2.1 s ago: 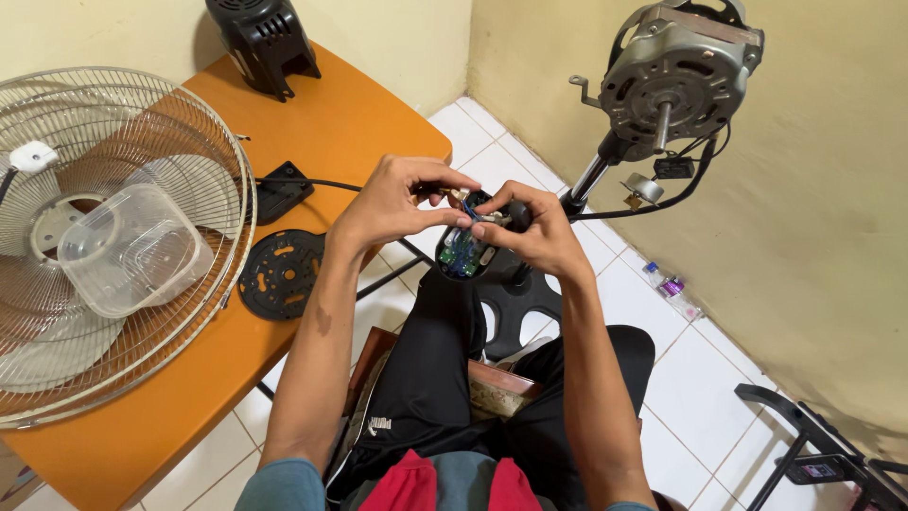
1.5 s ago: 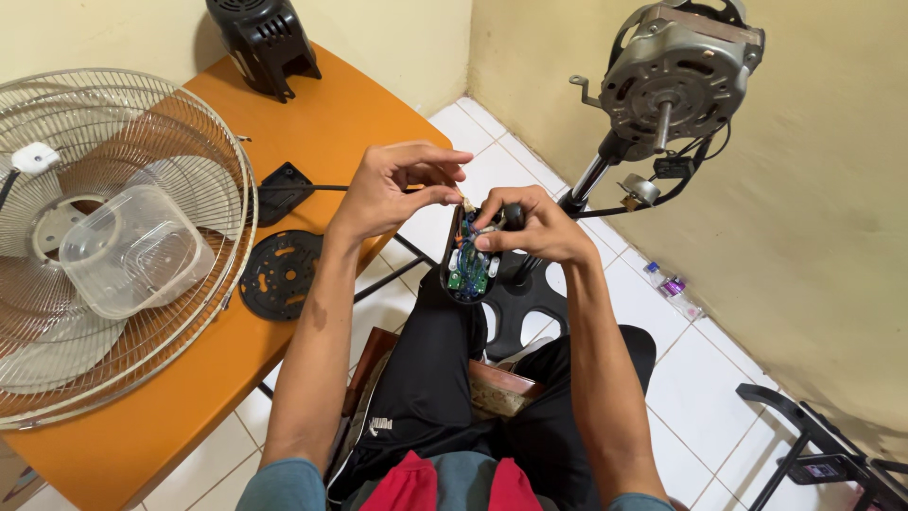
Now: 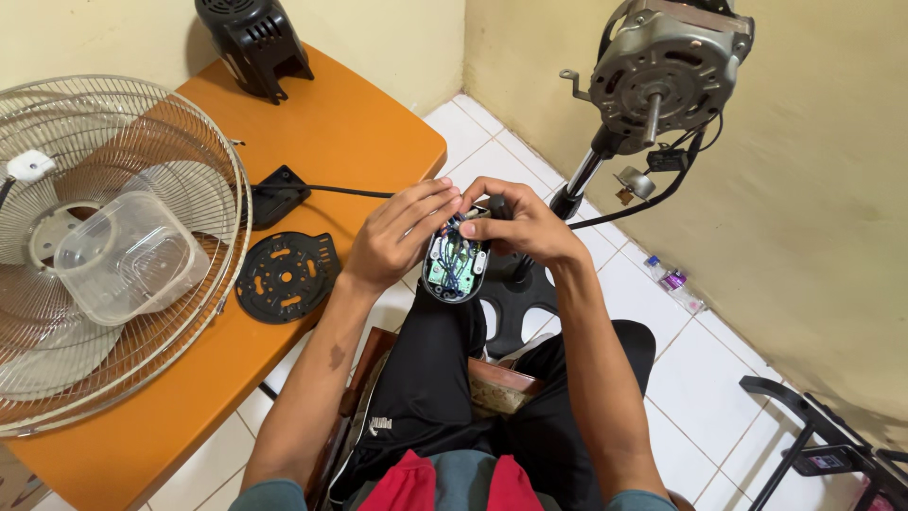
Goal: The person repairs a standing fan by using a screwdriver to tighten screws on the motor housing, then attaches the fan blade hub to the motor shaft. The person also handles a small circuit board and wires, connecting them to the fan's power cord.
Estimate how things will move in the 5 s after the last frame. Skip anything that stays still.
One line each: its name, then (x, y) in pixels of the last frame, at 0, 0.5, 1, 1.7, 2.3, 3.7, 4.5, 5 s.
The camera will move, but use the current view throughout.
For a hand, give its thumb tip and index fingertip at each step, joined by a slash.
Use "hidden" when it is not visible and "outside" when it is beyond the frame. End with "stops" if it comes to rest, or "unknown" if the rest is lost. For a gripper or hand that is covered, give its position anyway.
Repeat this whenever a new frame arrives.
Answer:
black control box with circuit board and wires: (455, 258) (447, 254) (436, 243) (431, 248) (427, 245) (426, 224) (433, 224) (434, 217)
black-handled screwdriver: (498, 210) (493, 214) (483, 220) (489, 228) (494, 218) (473, 221) (475, 226) (478, 230)
left hand: (443, 217)/(456, 197) (440, 226)/(456, 205) (437, 220)/(428, 199) (443, 224)/(456, 219) (441, 226)/(450, 216) (434, 210)/(439, 185) (430, 202)/(441, 177) (436, 198)/(438, 171)
right hand: (464, 228)/(468, 218) (455, 236)/(445, 197) (445, 238)/(441, 199) (458, 257)/(452, 179) (458, 238)/(460, 216) (452, 214)/(446, 202) (446, 222)/(447, 210) (445, 224)/(445, 208)

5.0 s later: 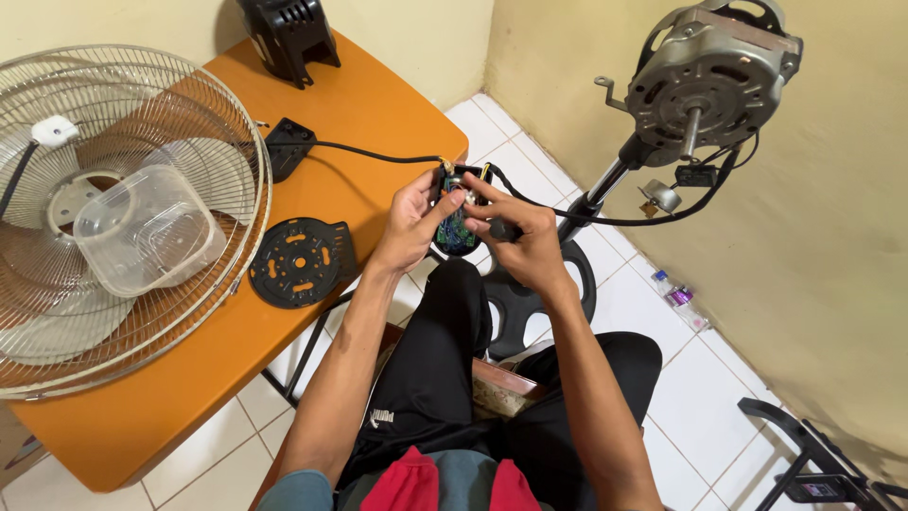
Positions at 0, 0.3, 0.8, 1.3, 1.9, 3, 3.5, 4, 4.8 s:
black control box with circuit board and wires: (457, 213) (459, 207) (458, 209) (458, 214) (450, 219) (406, 223) (380, 221) (360, 216) (348, 215)
black-handled screwdriver: (501, 230) (496, 231) (486, 241) (506, 190) (480, 146) (445, 148) (402, 144) (391, 148) (391, 148)
left hand: (460, 194)/(463, 167) (460, 188)/(464, 161) (456, 192)/(460, 166) (458, 197)/(465, 176) (455, 203)/(462, 184) (412, 206)/(416, 171) (386, 201)/(387, 173) (361, 198)/(361, 171) (351, 195)/(351, 169)
right hand: (468, 221)/(469, 205) (452, 231)/(465, 179) (479, 228)/(464, 195) (478, 172)/(482, 157) (450, 174)/(459, 168) (439, 153)/(437, 154) (406, 159)/(412, 143) (337, 132)/(333, 123) (294, 121)/(246, 85)

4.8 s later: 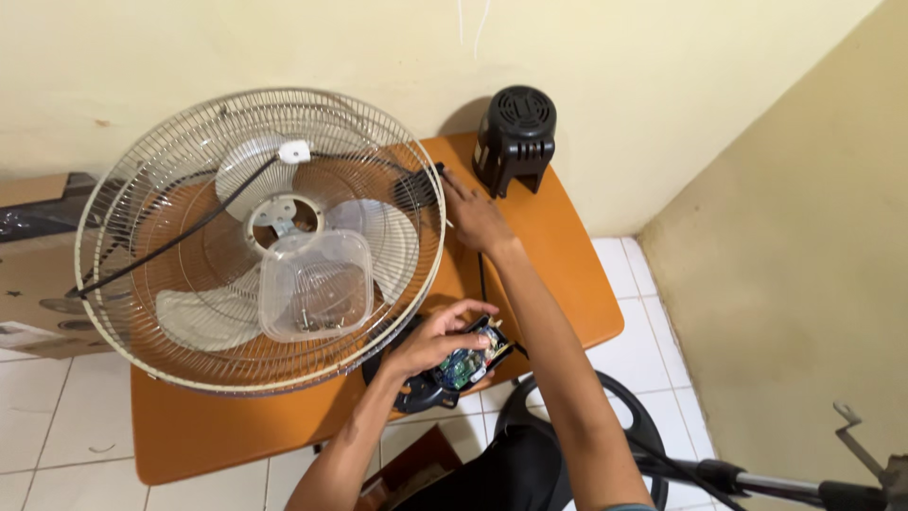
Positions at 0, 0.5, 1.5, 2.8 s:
black control box with circuit board and wires: (470, 356) (470, 357) (477, 368) (480, 381)
black plastic control box cover: (420, 187) (435, 195) (467, 219) (529, 249)
left hand: (484, 343)/(496, 312) (487, 344)/(499, 316) (493, 350)/(509, 328) (498, 366)/(517, 339)
right hand: (466, 226)/(446, 180) (464, 220)/(451, 196) (505, 232)/(500, 220) (566, 254)/(566, 245)

